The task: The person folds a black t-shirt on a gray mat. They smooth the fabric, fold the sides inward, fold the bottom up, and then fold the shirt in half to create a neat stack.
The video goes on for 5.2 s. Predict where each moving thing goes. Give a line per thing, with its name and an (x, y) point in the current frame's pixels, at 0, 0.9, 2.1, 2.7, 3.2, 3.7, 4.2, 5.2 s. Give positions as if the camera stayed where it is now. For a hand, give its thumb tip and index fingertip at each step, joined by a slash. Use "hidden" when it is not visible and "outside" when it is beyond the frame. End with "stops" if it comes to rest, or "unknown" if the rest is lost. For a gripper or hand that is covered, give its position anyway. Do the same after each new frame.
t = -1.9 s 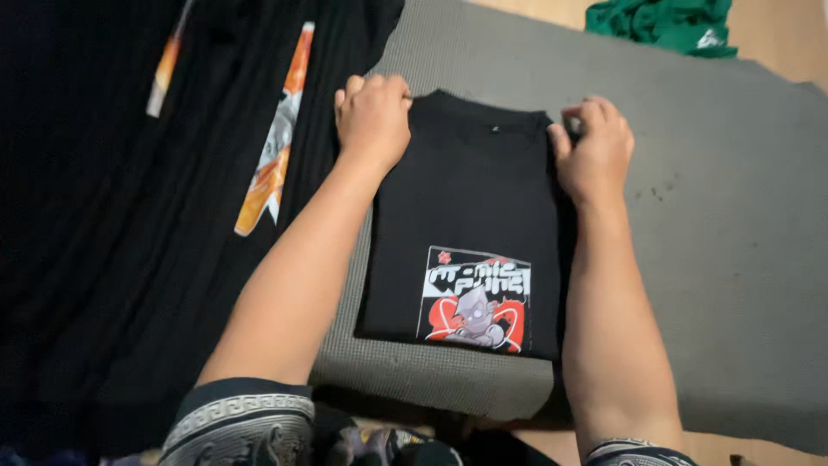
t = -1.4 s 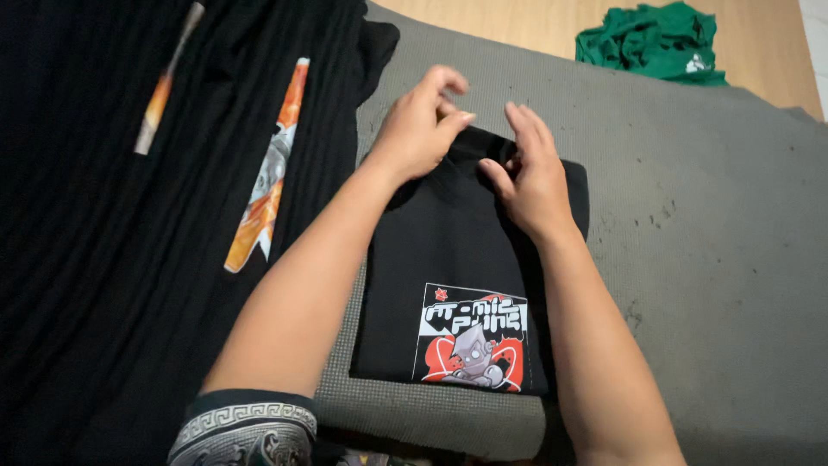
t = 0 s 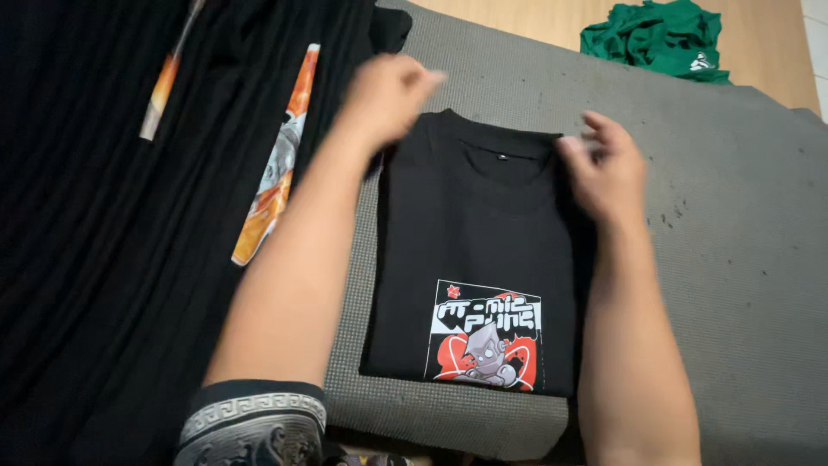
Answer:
black t-shirt with cartoon print: (476, 259) (489, 253) (489, 253) (490, 252) (488, 247) (484, 257) (478, 265) (477, 264)
left hand: (449, 80)/(430, 95) (428, 112)/(413, 121) (568, 212)/(568, 197) (473, 112)/(457, 84) (438, 109)/(425, 115) (490, 115)/(484, 112) (513, 144)/(513, 153) (520, 144)/(517, 147)
right hand: (566, 148)/(586, 123) (606, 161)/(601, 170) (578, 201)/(579, 190) (629, 174)/(631, 150) (601, 168)/(598, 158) (573, 148)/(587, 114) (521, 172)/(543, 157) (522, 172)/(522, 169)

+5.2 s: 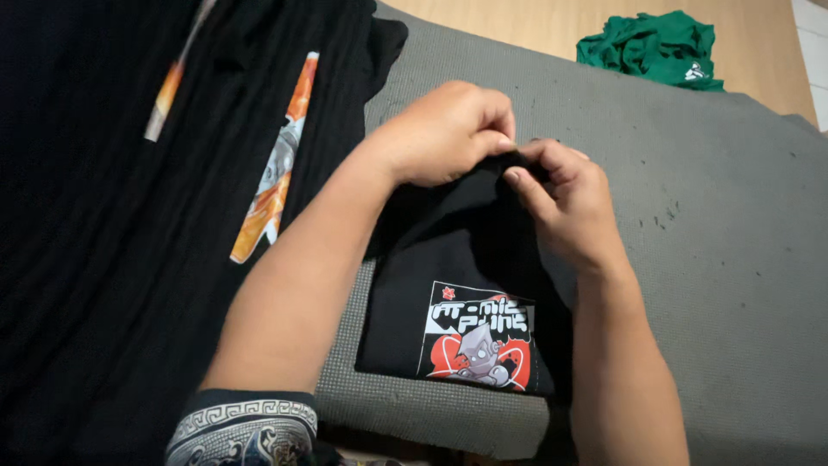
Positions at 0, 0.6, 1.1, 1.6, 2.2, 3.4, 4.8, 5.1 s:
black t-shirt with cartoon print: (468, 268) (471, 257) (478, 262) (475, 256) (482, 258) (481, 252) (483, 241) (506, 214)
left hand: (509, 152)/(506, 155) (408, 117)/(413, 100) (430, 119)/(432, 126) (435, 132)/(431, 125) (427, 134)/(418, 79) (416, 123)/(408, 102) (422, 162)/(397, 134) (434, 131)/(406, 85)
right hand: (511, 179)/(511, 176) (531, 162)/(544, 131) (470, 159)/(498, 186) (458, 136)/(473, 148) (408, 214)/(413, 170) (415, 310)/(390, 275) (587, 184)/(607, 171) (643, 182)/(668, 154)

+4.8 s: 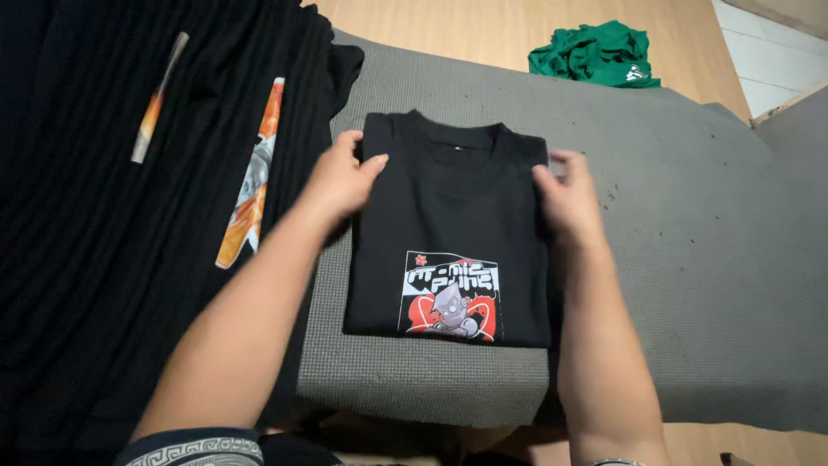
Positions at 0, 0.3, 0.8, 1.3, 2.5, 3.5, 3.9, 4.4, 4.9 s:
black t-shirt with cartoon print: (450, 233) (465, 205) (480, 161) (475, 176) (469, 181) (477, 188) (540, 127) (456, 170) (459, 167)
left hand: (387, 165)/(363, 143) (393, 135)/(365, 98) (397, 167)/(374, 122) (399, 193)/(386, 192) (406, 150)/(388, 146) (414, 165)/(393, 124) (436, 68)/(441, 55) (393, 188)/(361, 194) (388, 174)/(372, 180)
right hand: (536, 174)/(554, 162) (581, 167)/(597, 141) (565, 168)/(601, 151) (573, 187)/(572, 194) (559, 151)/(566, 156) (536, 172)/(542, 158) (674, 139)/(663, 122) (536, 215)/(554, 222) (540, 195)/(553, 202)

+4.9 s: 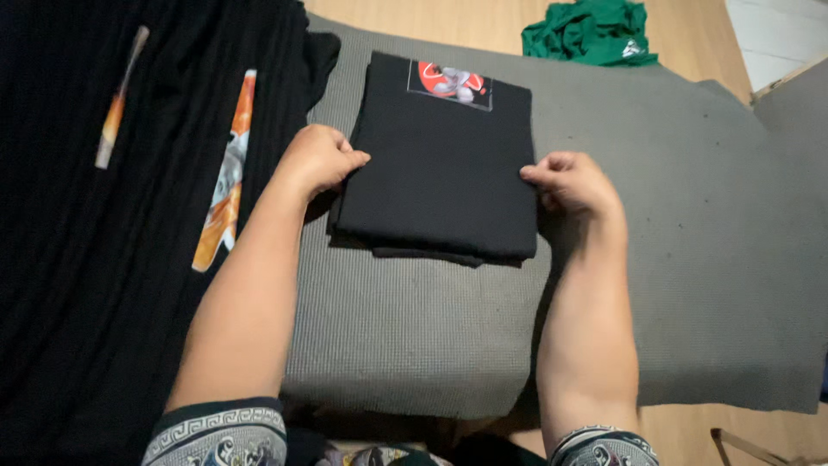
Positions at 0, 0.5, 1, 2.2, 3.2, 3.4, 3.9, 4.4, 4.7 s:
left hand: (367, 168)/(352, 174) (367, 139)/(357, 142) (391, 86)/(378, 96) (352, 206)/(346, 203) (331, 204)/(345, 172) (327, 240)/(352, 196) (323, 229)/(358, 200) (332, 217)/(361, 193) (341, 196)/(363, 178)
right hand: (524, 182)/(537, 190) (530, 158)/(547, 149) (527, 118)/(533, 120) (531, 234)/(534, 240) (515, 242)/(537, 235) (511, 250)/(516, 227) (532, 271)/(524, 231) (526, 228)/(532, 221) (525, 266)/(518, 222)

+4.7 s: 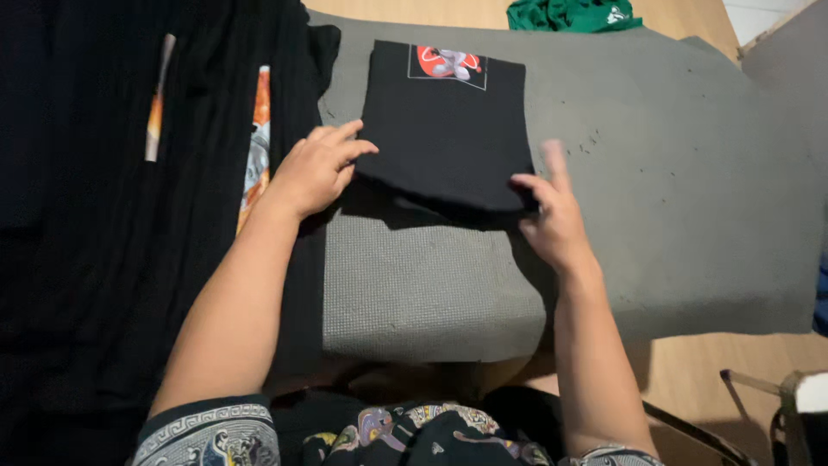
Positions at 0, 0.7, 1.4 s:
black t-shirt with cartoon print: (445, 132) (492, 173) (466, 209)
left hand: (355, 174)/(373, 156) (392, 84)/(379, 115) (405, 197)/(380, 192)
right hand: (530, 223)/(520, 182) (628, 97)/(674, 59) (535, 210)/(538, 218)

